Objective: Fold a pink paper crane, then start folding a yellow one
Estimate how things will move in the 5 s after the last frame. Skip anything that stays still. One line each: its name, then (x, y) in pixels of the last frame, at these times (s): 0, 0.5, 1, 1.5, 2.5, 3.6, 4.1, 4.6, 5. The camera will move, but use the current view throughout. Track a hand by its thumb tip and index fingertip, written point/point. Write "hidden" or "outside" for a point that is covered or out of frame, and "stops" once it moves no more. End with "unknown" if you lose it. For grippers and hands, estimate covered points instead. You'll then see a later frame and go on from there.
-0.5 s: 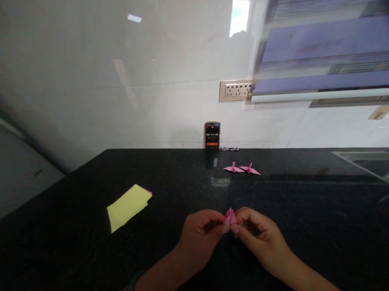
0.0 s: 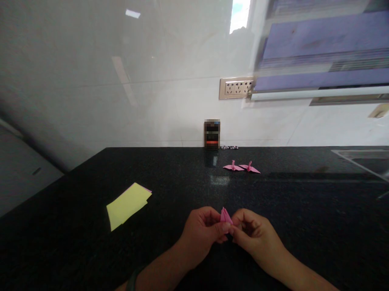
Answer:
pink paper crane: (226, 219) (227, 220) (227, 229) (226, 231) (226, 220) (226, 214) (227, 215) (228, 215) (231, 222)
left hand: (233, 226)/(226, 227) (233, 228)/(228, 228) (229, 223)/(224, 230) (226, 217)/(225, 230) (224, 212)/(230, 224) (231, 223)/(225, 214) (230, 222)/(225, 216) (233, 224)/(228, 219) (233, 230)/(230, 230)
right hand: (227, 227)/(235, 233) (228, 231)/(234, 234) (222, 239)/(229, 242) (221, 238)/(231, 254) (230, 225)/(229, 232) (232, 222)/(233, 226) (233, 222)/(232, 226) (234, 224)/(234, 228) (236, 231)/(234, 230)

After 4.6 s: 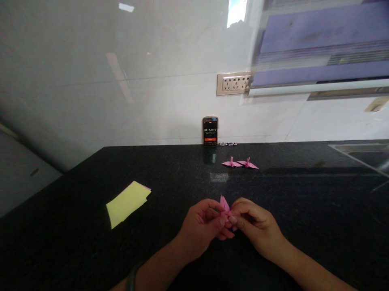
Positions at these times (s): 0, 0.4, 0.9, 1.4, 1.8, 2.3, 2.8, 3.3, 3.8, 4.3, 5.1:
pink paper crane: (226, 209) (229, 216) (228, 221) (225, 218) (227, 221) (228, 206) (225, 211) (224, 210) (224, 208) (224, 209) (226, 219)
left hand: (231, 218)/(226, 213) (231, 224)/(228, 224) (229, 223)/(225, 220) (228, 219)/(222, 219) (229, 223)/(223, 218) (229, 217)/(235, 211) (227, 214)/(234, 215) (229, 215)/(235, 216) (230, 218)/(234, 214) (228, 217)/(232, 215) (230, 221)/(227, 216)
right hand: (232, 218)/(232, 222) (234, 225)/(232, 224) (235, 226)/(234, 229) (230, 218)/(228, 216) (230, 223)/(231, 227) (231, 215)/(233, 219) (230, 213)/(232, 216) (231, 212)/(231, 218) (231, 212)/(230, 218) (228, 213)/(228, 219) (231, 218)/(230, 219)

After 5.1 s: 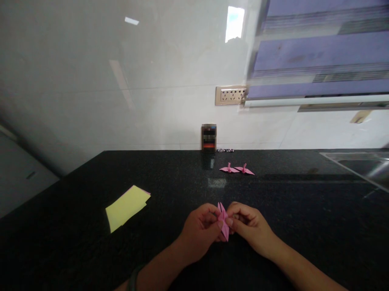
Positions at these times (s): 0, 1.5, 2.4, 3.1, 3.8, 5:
pink paper crane: (223, 221) (222, 219) (223, 220) (224, 227) (224, 228) (224, 231)
left hand: (227, 223)/(224, 219) (224, 219)/(223, 221) (223, 218)/(225, 224) (224, 214)/(230, 230) (225, 216)/(229, 234) (229, 225)/(230, 236)
right hand: (228, 220)/(226, 222) (225, 225)/(228, 227) (224, 223)/(231, 231) (227, 218)/(226, 221) (227, 220)/(227, 226) (232, 226)/(232, 230)

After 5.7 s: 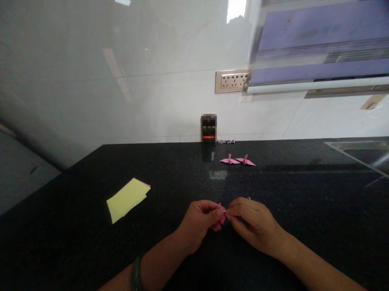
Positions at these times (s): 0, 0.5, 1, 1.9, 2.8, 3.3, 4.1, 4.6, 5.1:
right hand: (232, 219)/(225, 218) (233, 220)/(227, 221) (233, 216)/(228, 217) (233, 218)/(225, 218) (231, 214)/(226, 214) (233, 212)/(228, 213) (231, 216)/(226, 218) (230, 216)/(226, 220) (235, 210)/(227, 209)

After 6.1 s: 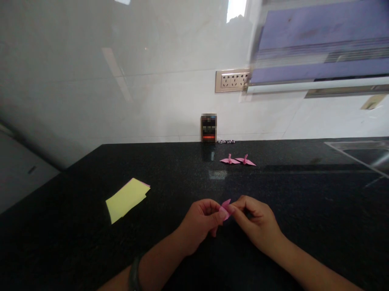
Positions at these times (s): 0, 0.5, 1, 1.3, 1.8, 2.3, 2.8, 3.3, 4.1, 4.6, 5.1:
pink paper crane: (226, 209) (224, 213) (226, 223) (228, 227) (228, 218) (228, 215) (226, 212) (226, 211) (228, 207) (227, 205) (220, 197)
left hand: (227, 211)/(225, 216) (225, 212)/(225, 217) (225, 219)/(224, 225) (226, 223)/(223, 240) (222, 214)/(226, 231) (222, 214)/(226, 231) (218, 205)/(220, 224) (218, 205)/(219, 221) (223, 209)/(227, 224) (216, 200)/(214, 215) (210, 195)/(210, 203)
right hand: (231, 209)/(234, 217) (228, 210)/(224, 210) (226, 222)/(231, 236) (225, 224)/(230, 240) (230, 212)/(232, 227) (230, 213)/(232, 226) (231, 207)/(237, 224) (231, 204)/(238, 223) (236, 195)/(239, 210) (235, 194)/(241, 209) (233, 198)/(235, 206)

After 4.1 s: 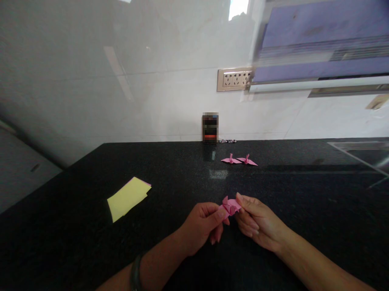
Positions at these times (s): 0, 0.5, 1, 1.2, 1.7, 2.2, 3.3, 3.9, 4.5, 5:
pink paper crane: (230, 208) (228, 205) (221, 197) (221, 197) (221, 198) (222, 198) (223, 197) (222, 200) (226, 222) (225, 180)
left hand: (225, 209)/(229, 225) (217, 200)/(216, 215) (211, 195)/(211, 203) (210, 195)/(210, 204) (210, 196)/(210, 205) (212, 196)/(211, 205) (207, 191)/(208, 204) (205, 189)/(203, 207) (214, 198)/(210, 216) (192, 181)/(198, 195)
right hand: (237, 195)/(241, 211) (237, 194)/(242, 210) (235, 198)/(236, 206) (234, 197)/(237, 205) (234, 196)/(237, 206) (235, 196)/(238, 207) (240, 193)/(241, 206) (243, 187)/(242, 200) (235, 212)/(233, 213) (233, 177)/(234, 180)

